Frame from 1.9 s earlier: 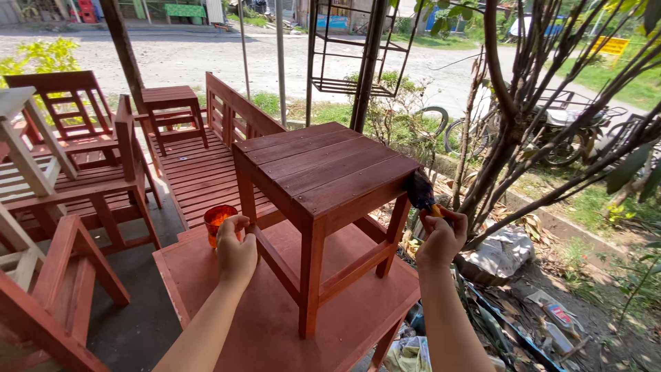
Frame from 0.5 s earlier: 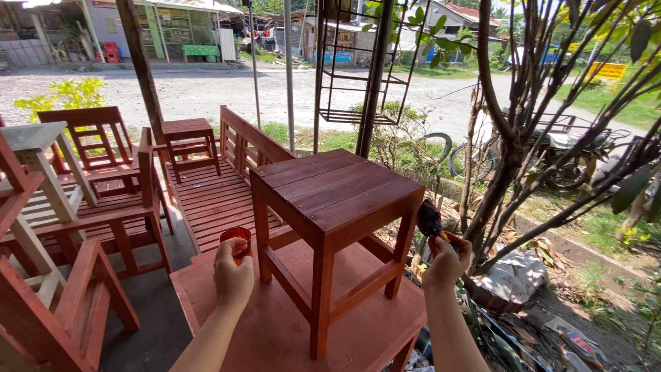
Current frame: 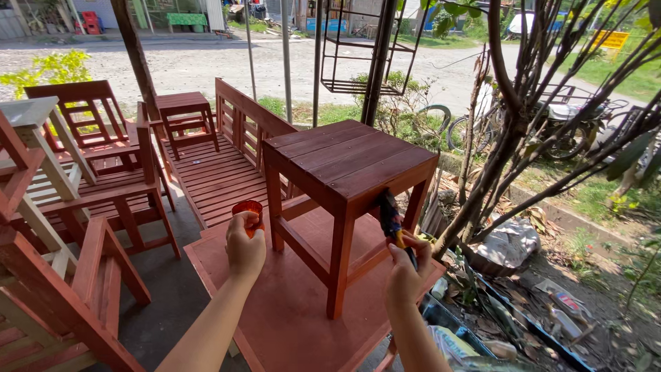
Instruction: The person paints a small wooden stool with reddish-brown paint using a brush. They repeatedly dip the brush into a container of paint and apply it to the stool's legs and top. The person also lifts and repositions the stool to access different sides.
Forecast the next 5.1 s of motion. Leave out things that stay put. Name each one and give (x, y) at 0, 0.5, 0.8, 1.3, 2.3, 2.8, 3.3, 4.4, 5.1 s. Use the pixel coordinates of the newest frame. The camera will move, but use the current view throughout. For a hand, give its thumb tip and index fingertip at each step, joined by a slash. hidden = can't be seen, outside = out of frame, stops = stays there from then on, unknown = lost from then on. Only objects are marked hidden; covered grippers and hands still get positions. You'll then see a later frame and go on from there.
paintbrush with yellow and black handle: (395, 227) (383, 307) (357, 327) (359, 296) (411, 270) (403, 279) (424, 256) (354, 314) (265, 274)
left hand: (257, 229)/(254, 217) (252, 258)/(250, 246) (256, 266)/(255, 253) (256, 256)/(255, 245) (239, 242)/(238, 231) (258, 231)/(258, 222) (287, 230)/(287, 223) (254, 241)/(255, 235) (180, 229)/(184, 221)
right hand: (395, 246)/(405, 244) (405, 313)/(410, 315) (373, 324)/(376, 327) (374, 290)/(379, 296) (434, 281)/(437, 281) (427, 286)/(425, 290) (444, 262)/(439, 262) (379, 327)/(376, 322) (289, 266)/(284, 274)

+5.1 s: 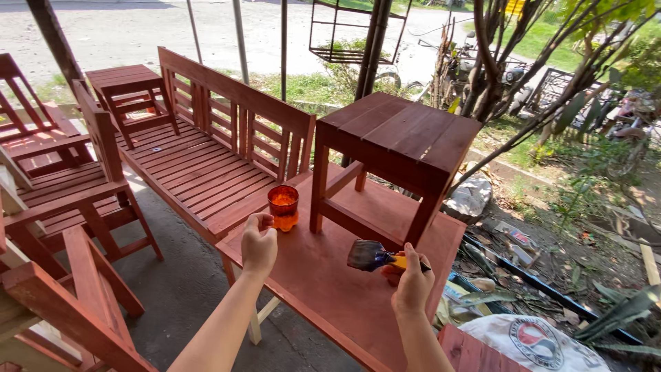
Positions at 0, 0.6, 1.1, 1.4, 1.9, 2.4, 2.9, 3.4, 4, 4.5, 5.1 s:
paintbrush with yellow and black handle: (384, 259) (344, 196) (368, 212) (394, 223) (318, 206) (381, 236) (296, 208) (355, 241) (301, 226) (341, 244) (316, 237)
left hand: (270, 228)/(270, 219) (267, 173)/(269, 169) (291, 165)/(294, 161) (299, 171)/(302, 168) (289, 173)/(294, 170) (290, 172)/(294, 168) (288, 176)/(293, 173) (289, 182)/(293, 180) (276, 192)/(280, 187) (277, 196)/(282, 192) (285, 197)/(290, 193)
right hand: (412, 247)/(404, 255) (356, 192)/(359, 193) (384, 206)/(384, 209) (400, 218)/(404, 222) (313, 209)/(316, 210) (396, 236)/(395, 238) (294, 214)/(295, 216) (355, 247)/(357, 248) (298, 234)/(300, 235) (338, 252)/(340, 253) (314, 245)/(315, 247)

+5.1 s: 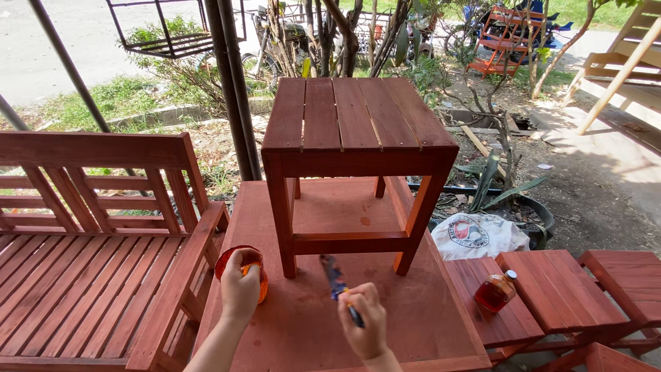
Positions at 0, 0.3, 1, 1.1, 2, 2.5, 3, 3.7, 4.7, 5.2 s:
paintbrush with yellow and black handle: (339, 288) (368, 270) (431, 294) (425, 289) (478, 188) (377, 263) (298, 287) (281, 209) (234, 250) (243, 268)
left hand: (254, 264)/(257, 254) (247, 264)/(250, 255) (270, 262)/(273, 255) (270, 264)/(273, 256) (249, 225)/(252, 218) (226, 235)/(228, 229) (182, 265)/(187, 259) (164, 242)/(168, 235) (212, 271)/(206, 245) (227, 283)/(219, 252)
right hand: (343, 299)/(348, 302) (370, 275)/(376, 276) (447, 292)/(454, 299) (441, 289)/(447, 295) (518, 196)/(507, 193) (407, 260)/(402, 260) (308, 285)/(312, 287) (293, 207)/(297, 212) (236, 230)/(239, 234) (243, 249)/(248, 251)

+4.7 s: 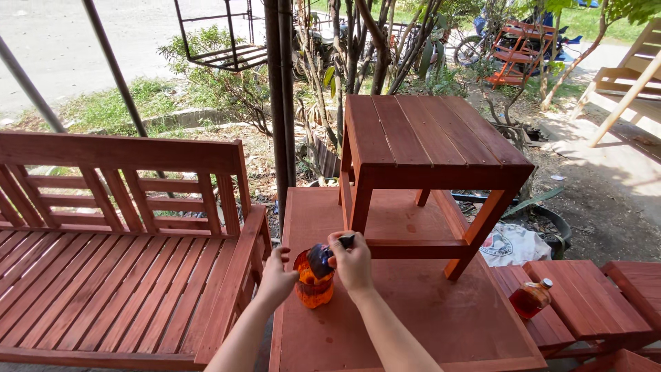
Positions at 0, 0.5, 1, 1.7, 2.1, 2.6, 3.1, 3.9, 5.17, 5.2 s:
paintbrush with yellow and black handle: (327, 254) (319, 269) (338, 251) stops
small reddish-brown wooden stool: (429, 176) (429, 176) (429, 176) (429, 176) (423, 161) (435, 155) (529, 158) outside outside outside
left hand: (296, 273)/(287, 249) (304, 284)/(292, 255) (294, 256)/(284, 236) (325, 145)/(333, 153) (330, 124)/(337, 134) (352, 103)/(350, 122) (435, 90)/(431, 111) outside/(645, 195) (587, 344)/(586, 367) (579, 347)/outside
right hand: (333, 236)/(333, 240) (321, 253)/(323, 254) (363, 250)/(364, 247) (554, 165)/(530, 172) (509, 126)/(482, 133) (524, 113)/(494, 127) outside/(606, 143) outside outside outside

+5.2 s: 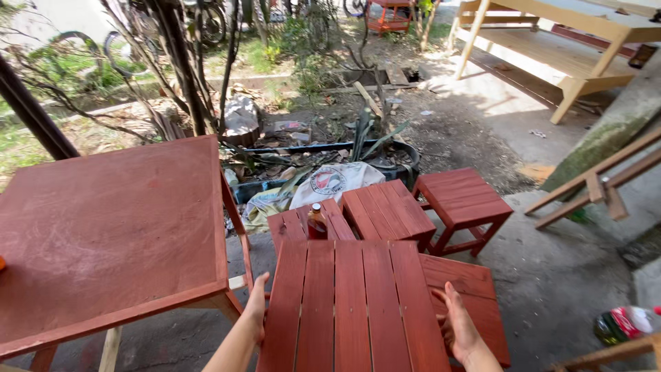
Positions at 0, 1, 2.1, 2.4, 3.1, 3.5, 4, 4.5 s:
small reddish-brown wooden stool: (351, 310) (338, 339) (313, 338) (313, 338) (313, 338) hidden hidden hidden
left hand: (267, 274)/(282, 295) (270, 327)/(279, 340) (288, 299)/(272, 287) (278, 280)/(259, 258) (130, 251)/(126, 257) outside outside unknown
right hand: (450, 280)/(434, 292) (395, 311)/(392, 317) (361, 299)/(376, 275) (355, 281)/(370, 251) (253, 229)/(258, 185) (13, 247)/(0, 187) outside unknown

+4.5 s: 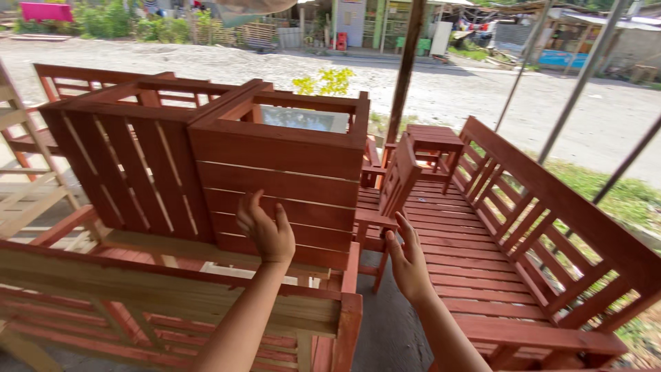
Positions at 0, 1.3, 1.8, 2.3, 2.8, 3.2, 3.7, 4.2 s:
small reddish-brown wooden stool: (281, 181) (318, 188) (351, 178) (607, 244) outside outside outside outside
left hand: (280, 205)/(260, 191) (226, 185)/(239, 182) (265, 160)/(281, 152) (457, 151)/(465, 154) outside outside outside outside
right hand: (390, 235)/(398, 214) (402, 200)/(390, 198) (470, 197)/(454, 200) outside unknown

